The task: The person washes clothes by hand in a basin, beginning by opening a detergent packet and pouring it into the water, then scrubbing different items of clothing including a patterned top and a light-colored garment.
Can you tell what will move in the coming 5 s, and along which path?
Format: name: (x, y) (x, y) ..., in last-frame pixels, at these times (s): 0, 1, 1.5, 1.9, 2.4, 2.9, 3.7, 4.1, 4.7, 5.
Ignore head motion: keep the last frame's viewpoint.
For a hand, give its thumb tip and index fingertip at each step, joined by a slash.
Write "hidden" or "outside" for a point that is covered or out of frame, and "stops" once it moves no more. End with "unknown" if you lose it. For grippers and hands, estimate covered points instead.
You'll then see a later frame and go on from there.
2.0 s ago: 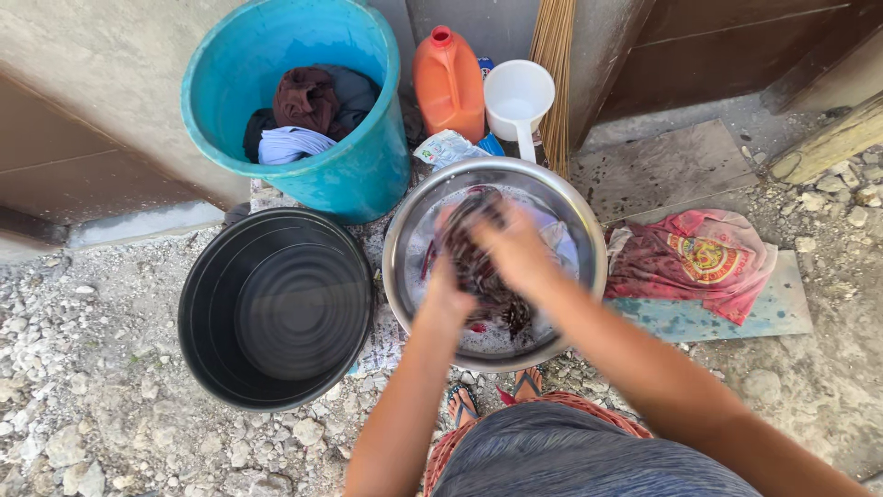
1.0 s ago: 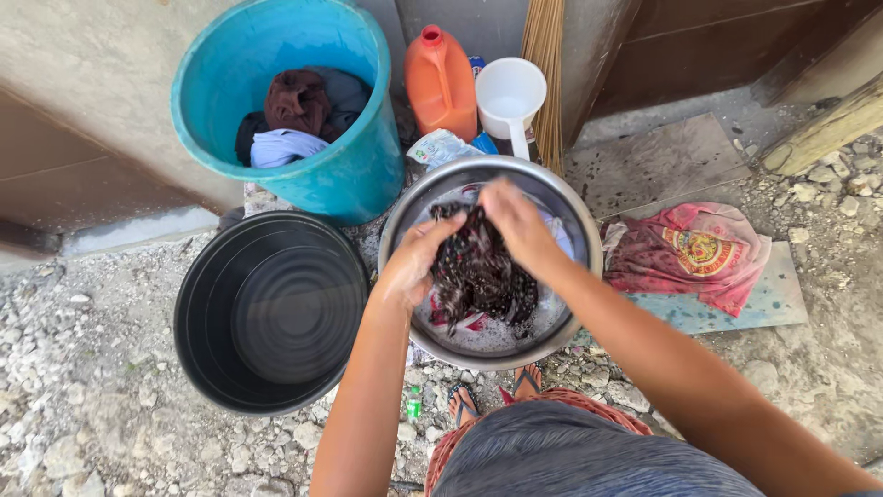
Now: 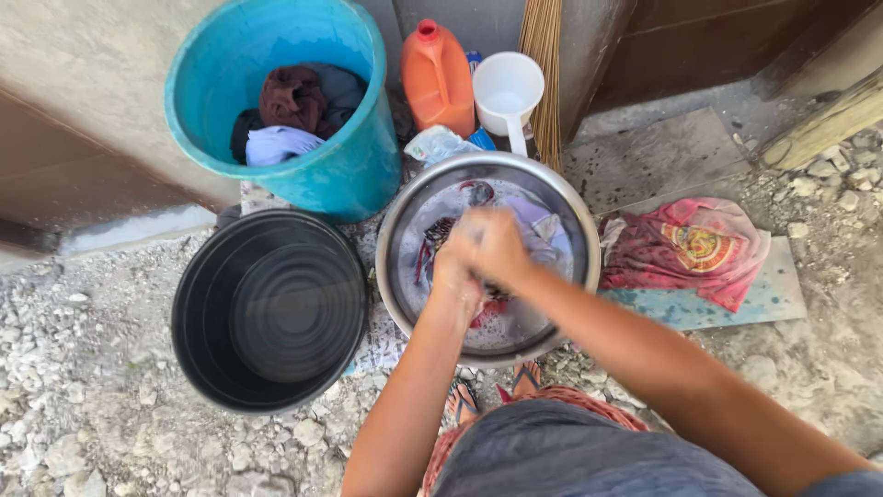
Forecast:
black polka-dot garment: (455, 251) (493, 233) (479, 261) (456, 254) (450, 251) (431, 267) (435, 264) (462, 267) (497, 258) (463, 256)
left hand: (469, 226)/(481, 223) (370, 270)/(356, 280) (489, 233)/(472, 225) (439, 209)/(441, 203) (355, 243)/(359, 219) (339, 237)/(351, 239) (472, 235)/(484, 229) (477, 242)/(493, 246) (471, 226)/(477, 223) (497, 245)/(501, 255)
right hand: (456, 244)/(468, 245) (625, 107)/(612, 132) (477, 217)/(476, 201) (506, 258)/(502, 229) (550, 188)/(545, 185) (521, 259)/(515, 230) (460, 236)/(465, 234) (488, 200)/(498, 203) (478, 194)/(481, 188) (450, 208)/(449, 203)

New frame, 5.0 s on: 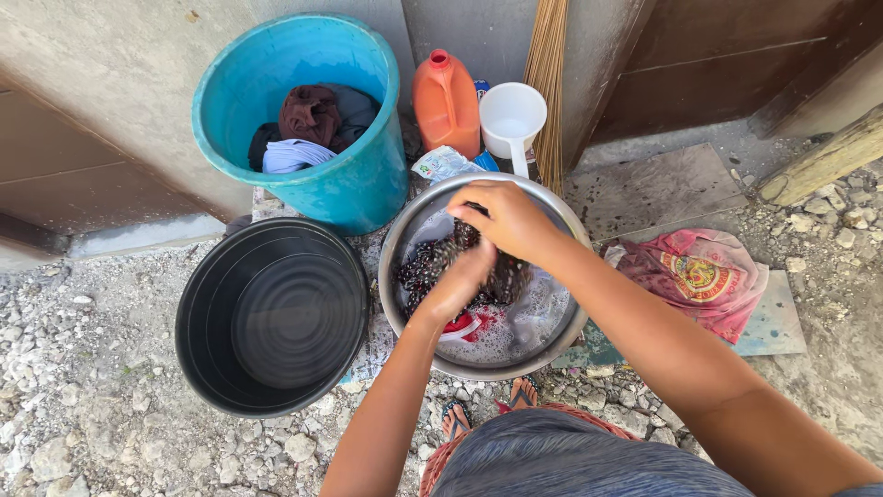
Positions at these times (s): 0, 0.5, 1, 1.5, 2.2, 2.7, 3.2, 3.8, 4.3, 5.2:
black polka-dot garment: (462, 262) (455, 229) (433, 217) (478, 274) (484, 278) (490, 268) (455, 265) (488, 283) (477, 271) (500, 274)
left hand: (495, 254)/(499, 265) (469, 193)/(472, 196) (387, 150)/(404, 161) (474, 301)/(456, 306) (479, 346)/(472, 344) (453, 221)/(467, 234) (435, 271)/(455, 259) (484, 240)/(488, 252) (403, 229)/(413, 229) (474, 221)/(489, 229)
right hand: (452, 214)/(450, 209) (469, 246)/(470, 206) (482, 270)/(482, 261) (515, 291)/(501, 265) (523, 351)/(507, 324) (485, 301)/(508, 264) (439, 286)/(447, 278) (504, 230)/(501, 231) (487, 266)/(484, 254) (488, 203)/(485, 214)

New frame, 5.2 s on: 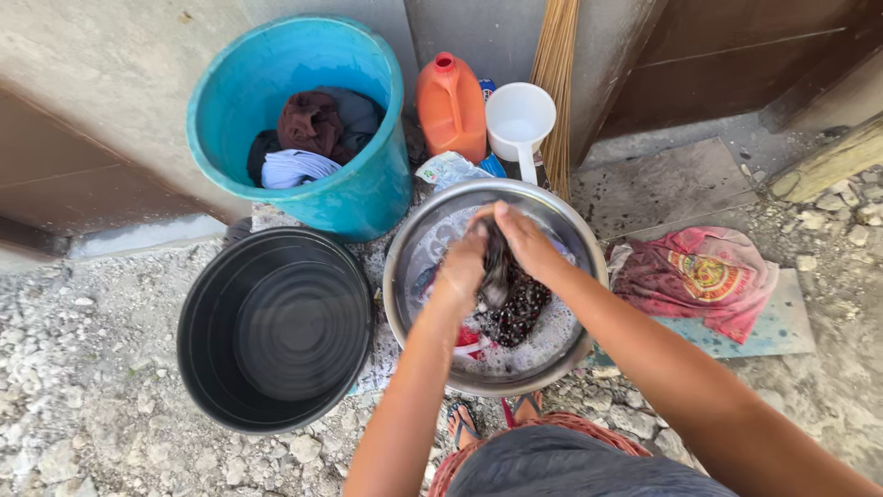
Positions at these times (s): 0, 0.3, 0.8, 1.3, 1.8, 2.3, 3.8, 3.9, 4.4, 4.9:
black polka-dot garment: (505, 287) (511, 284) (520, 265) (490, 254) (463, 281) (478, 282) (471, 264) (467, 264) (488, 275) (472, 275)
left hand: (478, 231)/(493, 239) (495, 245)/(510, 247) (502, 265)/(487, 259) (384, 239)/(372, 235) (381, 234)/(401, 235) (486, 243)/(498, 242) (476, 252)/(477, 194) (521, 284)/(527, 229) (457, 246)/(445, 223) (429, 235)/(453, 235)
right hand: (493, 214)/(490, 225) (518, 180)/(510, 192) (552, 199)/(583, 205) (581, 175)/(591, 166) (520, 281)/(526, 263) (473, 242)/(478, 243) (524, 243)/(512, 264) (522, 241)/(485, 262) (517, 253)/(490, 253) (489, 240)/(460, 255)

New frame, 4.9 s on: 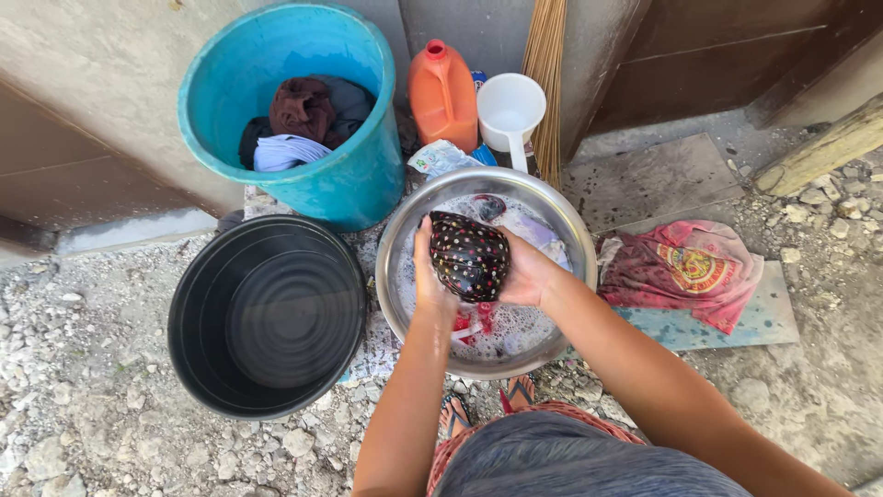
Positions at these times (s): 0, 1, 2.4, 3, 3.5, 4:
black polka-dot garment: (469, 257) (470, 246) (322, 91) stops
light lavender garment: (544, 242) (544, 242) (544, 242) (507, 247) (502, 249) (488, 260)
left hand: (426, 218)/(449, 219) (466, 223)/(487, 224) (442, 240)/(442, 228) (513, 312)/(478, 273) (419, 264)/(420, 241) (440, 264)/(451, 251)
right hand: (485, 224)/(457, 239) (459, 248)/(467, 225) (538, 310)/(528, 275) (488, 234)/(486, 211) (540, 211)/(544, 186) (478, 282)/(494, 272)

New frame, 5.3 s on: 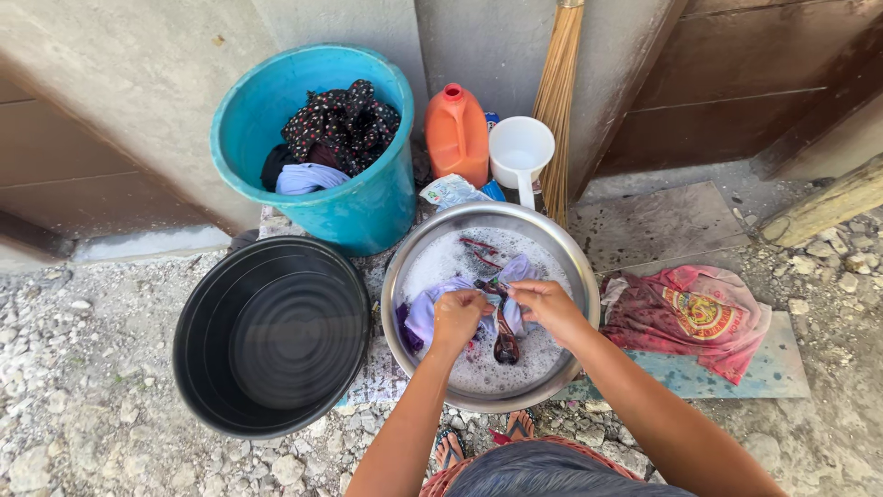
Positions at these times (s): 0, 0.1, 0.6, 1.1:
left hand: (483, 297)/(488, 299) (478, 301)/(485, 306) (512, 318)/(493, 307) (460, 297)/(461, 301)
right hand: (513, 293)/(506, 288) (511, 296)/(504, 291) (504, 297)/(505, 306) (537, 276)/(535, 286)

